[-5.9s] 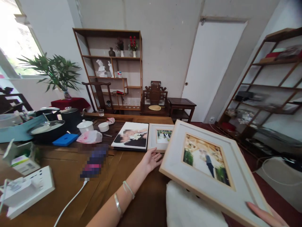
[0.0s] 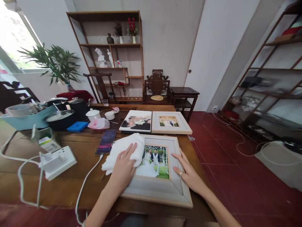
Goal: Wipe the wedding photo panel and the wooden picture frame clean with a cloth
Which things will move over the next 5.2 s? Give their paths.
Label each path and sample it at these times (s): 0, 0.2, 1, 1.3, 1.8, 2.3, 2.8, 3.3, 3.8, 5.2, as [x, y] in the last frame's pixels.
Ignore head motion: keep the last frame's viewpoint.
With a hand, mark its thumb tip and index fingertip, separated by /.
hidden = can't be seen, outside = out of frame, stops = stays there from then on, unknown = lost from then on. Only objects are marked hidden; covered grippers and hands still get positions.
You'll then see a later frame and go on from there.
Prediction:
white cloth: [124, 153] [124, 154] [128, 148] [128, 148] [129, 147] [128, 148] [127, 147] [130, 142] [125, 170] [135, 145]
left hand: [133, 165]/[136, 169] [131, 164]/[134, 167] [132, 159]/[137, 158] [135, 158]/[138, 157] [136, 158]/[138, 157] [136, 158]/[138, 156] [134, 155]/[136, 153] [141, 153]/[142, 149] [137, 183]/[140, 178] [149, 154]/[147, 150]

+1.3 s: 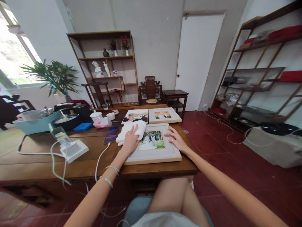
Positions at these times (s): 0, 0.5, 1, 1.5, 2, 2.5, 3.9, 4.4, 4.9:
white cloth: [131, 133] [131, 132] [130, 133] [130, 132] [132, 129] [130, 146] [136, 130] [138, 145] [141, 131]
left hand: [137, 139]/[139, 140] [138, 139]/[139, 140] [138, 140]/[139, 139] [136, 138]/[137, 137] [141, 136]/[142, 134] [140, 153]/[142, 152] [148, 136]/[146, 135] [142, 154]/[146, 156] [150, 138]/[150, 138]

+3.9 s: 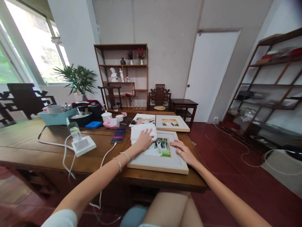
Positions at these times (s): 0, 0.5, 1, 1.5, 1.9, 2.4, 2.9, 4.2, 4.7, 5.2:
white cloth: [143, 134] [143, 148] [148, 135] [155, 151] [163, 132] [160, 152] [151, 135] [139, 142] [141, 138] [141, 145]
left hand: [154, 141]/[152, 139] [147, 158]/[151, 161] [156, 144]/[156, 143] [168, 163]/[166, 161] [167, 140]/[169, 139] [171, 164]/[170, 163] [158, 141]/[161, 141] [150, 150]/[148, 150] [149, 147]/[150, 147] [151, 157]/[150, 155]

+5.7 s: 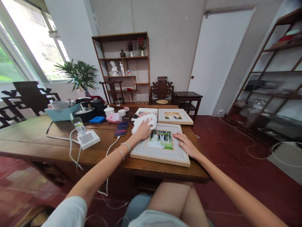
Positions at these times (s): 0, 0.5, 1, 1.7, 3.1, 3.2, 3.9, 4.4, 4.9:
white cloth: [144, 124] [144, 143] [147, 126] [143, 149] [149, 127] [151, 124] [156, 142] [166, 124] [144, 128]
left hand: [152, 131]/[153, 130] [154, 152]/[152, 153] [153, 134]/[156, 132] [156, 159]/[153, 162] [158, 136]/[159, 135] [159, 133]/[160, 132] [166, 155]/[167, 153] [173, 133]/[173, 133] [155, 137]/[153, 135]

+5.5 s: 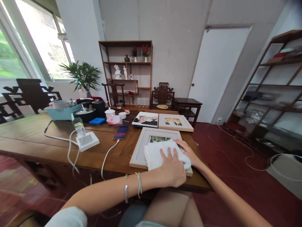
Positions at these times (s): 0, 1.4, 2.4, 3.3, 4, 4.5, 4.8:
white cloth: [165, 155] [154, 155] [141, 154] [140, 148] [146, 130] [140, 149] [142, 148]
left hand: [184, 170]/[180, 164] [169, 169]/[165, 170] [149, 165]/[150, 166] [149, 158]/[149, 158] [154, 138]/[155, 135] [148, 159]/[149, 159] [150, 158]/[151, 157]

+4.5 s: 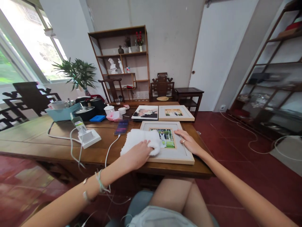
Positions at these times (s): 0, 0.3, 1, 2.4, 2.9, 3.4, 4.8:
white cloth: [141, 143] [142, 141] [145, 137] [152, 147] [147, 131] [154, 137] [147, 123]
left hand: [149, 152]/[150, 151] [151, 151]/[152, 149] [156, 147]/[155, 145] [167, 157]/[162, 156] [158, 140]/[159, 137] [166, 147]/[166, 146] [154, 131]/[155, 132]

